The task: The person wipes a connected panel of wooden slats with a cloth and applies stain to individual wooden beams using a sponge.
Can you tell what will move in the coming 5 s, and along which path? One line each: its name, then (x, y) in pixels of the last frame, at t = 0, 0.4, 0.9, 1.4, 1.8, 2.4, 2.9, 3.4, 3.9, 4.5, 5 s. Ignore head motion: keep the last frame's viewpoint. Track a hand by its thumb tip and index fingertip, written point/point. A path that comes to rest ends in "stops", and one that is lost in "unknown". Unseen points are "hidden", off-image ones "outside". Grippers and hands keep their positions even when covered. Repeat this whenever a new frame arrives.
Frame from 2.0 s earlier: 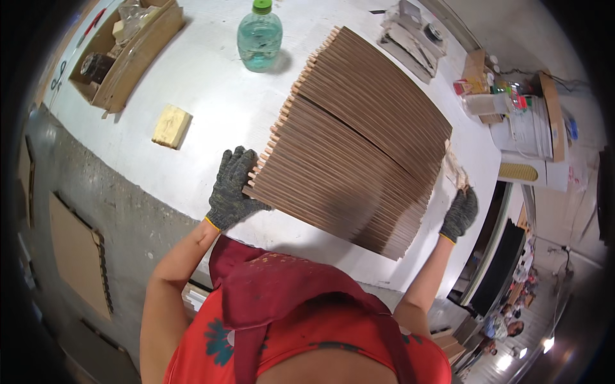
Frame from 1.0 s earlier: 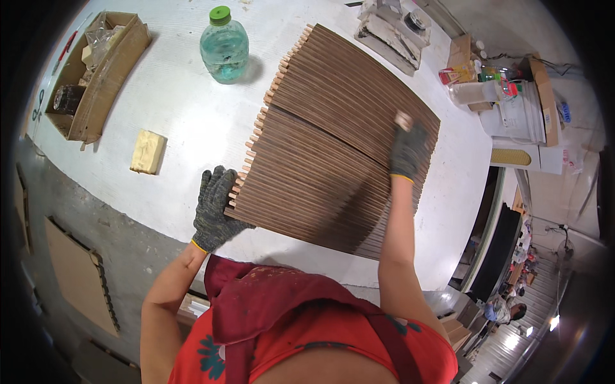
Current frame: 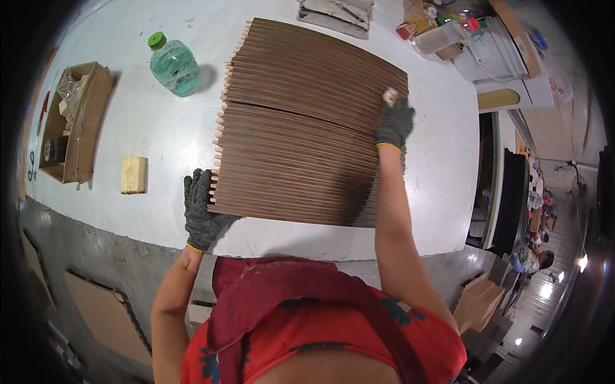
stained white cloth: (390, 97) (239, 129) (277, 124) (396, 142) (285, 120) (285, 119) (284, 121) (279, 121) (300, 113) (311, 144) (255, 190)
left hand: (240, 211)/(214, 175) (236, 206)/(216, 173) (240, 210)/(215, 176) (242, 209)/(211, 170) (233, 201)/(214, 164) (229, 201)/(214, 165) (228, 202)/(217, 167) (228, 199)/(217, 164) (229, 203)/(216, 166) (242, 210)/(215, 163) (239, 210)/(212, 163)
right hand: (386, 103)/(399, 99) (239, 140)/(238, 123) (278, 134)/(284, 122) (397, 145)/(403, 146) (278, 131)/(294, 105) (279, 130)/(289, 108) (280, 131)/(288, 110) (275, 132)/(279, 112) (302, 123)/(301, 109) (318, 153)/(321, 141) (270, 194)/(265, 178)

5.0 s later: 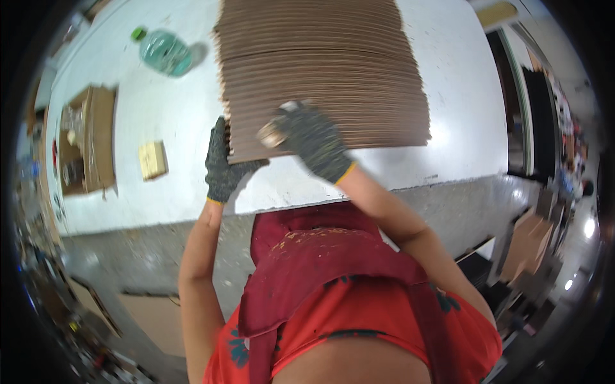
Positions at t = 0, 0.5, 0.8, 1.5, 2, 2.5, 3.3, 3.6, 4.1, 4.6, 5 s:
stained white cloth: (273, 132) (278, 139) (418, 111) (459, 109) (357, 74) outside outside (383, 1) (382, 14) outside outside
left hand: (264, 162)/(225, 122) (276, 157)/(279, 103) (276, 158)/(280, 103) (275, 125)/(274, 85) outside outside outside outside outside outside outside
right hand: (290, 133)/(280, 117) (288, 146)/(282, 131) (423, 120)/(428, 114) (458, 111)/(456, 106) (368, 85)/(366, 72) (365, 1)/outside (394, 3)/(395, 1) (391, 10)/(391, 6) (389, 20)/(388, 13) outside outside

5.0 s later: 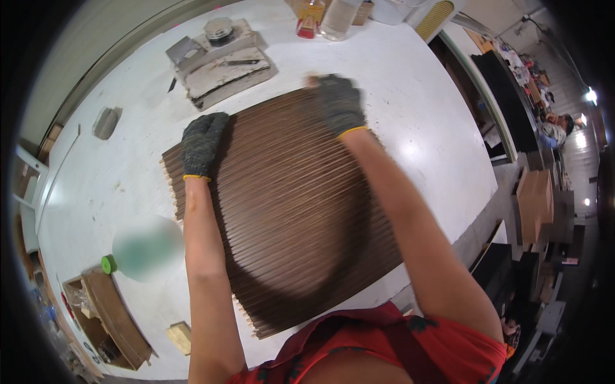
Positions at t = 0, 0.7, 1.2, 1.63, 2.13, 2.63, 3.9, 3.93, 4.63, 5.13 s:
stained white cloth: (313, 83) (360, 82) (274, 137) (389, 113) (336, 94) (345, 87) (242, 283) (250, 285) (424, 225) (419, 215)
panel of brown wooden slats: (284, 204) (284, 204) (284, 204) (284, 204) (284, 204) (284, 204) (284, 204) (284, 204) (284, 204) (302, 205)
left hand: (224, 121)/(221, 118) (230, 116)/(226, 116) (225, 120)/(220, 117) (226, 116)/(221, 115) (227, 118)/(221, 118) (230, 118)/(227, 120) (285, 321)/(239, 318) (284, 320)/(239, 317) (278, 313)/(238, 303) (274, 309)/(242, 296)
right hand: (318, 85)/(318, 81) (370, 105)/(370, 100) (279, 161)/(274, 150) (381, 106)/(385, 103) (334, 103)/(336, 96) (354, 92)/(352, 88) (265, 300)/(251, 296) (276, 298)/(262, 294) (410, 238)/(426, 219) (401, 232)/(417, 207)

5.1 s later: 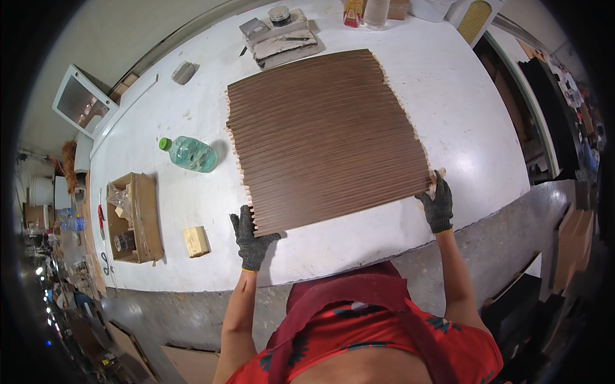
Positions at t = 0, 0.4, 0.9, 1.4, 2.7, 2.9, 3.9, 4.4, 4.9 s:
stained white cloth: (435, 180) (430, 165) (433, 177) (431, 182) (455, 185) stops
wooden beam with dowels: hidden hidden (338, 193) (339, 200) (344, 219) (344, 219) (347, 221) (353, 215) (353, 218)
left hand: (282, 233)/(258, 211) (277, 218)/(250, 199) (266, 230)/(245, 218) (266, 235)/(251, 226) (267, 250)/(273, 241) (265, 248)/(276, 242) (269, 248)/(274, 240) (270, 244)/(275, 238) (271, 248)/(281, 243)
right hand: (417, 195)/(435, 172) (413, 176)/(430, 153) (431, 177)/(435, 160) (427, 186)/(430, 169) (464, 181)/(460, 170) (456, 182)/(457, 171) (453, 185)/(459, 170) (466, 181)/(458, 172) (465, 179)/(457, 170)

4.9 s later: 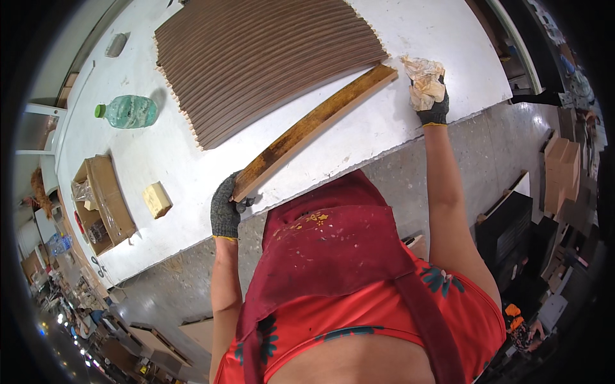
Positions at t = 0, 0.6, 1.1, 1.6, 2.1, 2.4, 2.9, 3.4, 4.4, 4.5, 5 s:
stained white cloth: (424, 82) (424, 83) (423, 80) (291, 88) (318, 104) (447, 59) (428, 72) stops
wooden beam with dowels: (313, 127) (318, 130) (320, 134) (315, 141) (324, 134) (321, 134) (309, 142) (180, 237) (161, 235) (156, 237) (139, 245)
yellow sponge: (158, 200) (158, 200) (158, 200) (158, 200) (158, 200) (158, 200) (158, 200) (158, 200) (167, 171) (177, 148) (254, 118)
left hand: (229, 180)/(240, 173) (248, 195)/(232, 175) (256, 194)/(239, 175) (255, 186)/(247, 180) (252, 191)/(245, 184) (253, 196)/(234, 176) (300, 161)/(297, 144) (211, 252)/(195, 231) (189, 245)/(174, 226) (189, 239)/(176, 223) (169, 223)/(141, 203)
right hand: (437, 76)/(426, 67) (431, 79)/(425, 68) (434, 77)/(427, 68) (313, 130)/(304, 111) (342, 110)/(345, 92) (453, 71)/(454, 72) (449, 66)/(449, 62) (244, 131)/(228, 122) (182, 165)/(172, 136) (199, 140)/(191, 111) (268, 125)/(267, 93)

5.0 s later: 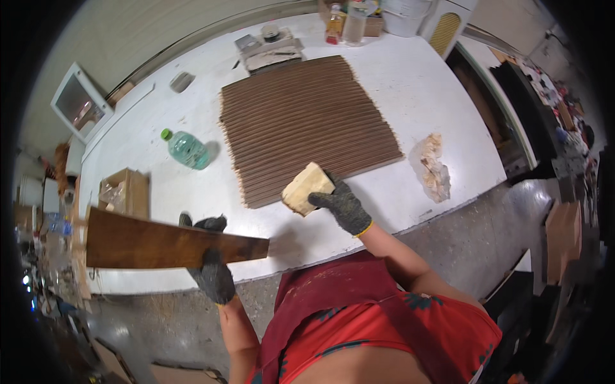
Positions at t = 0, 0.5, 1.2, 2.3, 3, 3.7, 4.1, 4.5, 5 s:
wooden beam with dowels: (183, 247) (217, 185) (230, 176) (199, 218) (204, 233) (202, 221) (191, 211) (168, 219) (169, 244)
yellow sponge: (307, 188) (302, 132) (189, 121) (230, 104) (96, 209) (91, 161) (136, 194) (193, 239) (277, 247)
left hand: (221, 241)/(198, 217) (248, 204)/(240, 197) (254, 203)/(240, 196) (222, 235)/(221, 212) (198, 222)/(217, 216) (214, 222)/(228, 224) (203, 209)/(218, 212) (165, 225)/(174, 204) (144, 251)/(156, 224)
right hand: (314, 197)/(316, 172) (308, 164)/(350, 99) (224, 161)/(251, 73) (263, 127)/(280, 65) (164, 230)/(135, 135) (150, 172)/(153, 89) (183, 222)/(155, 181) (215, 246)/(201, 222) (286, 250)/(281, 240)

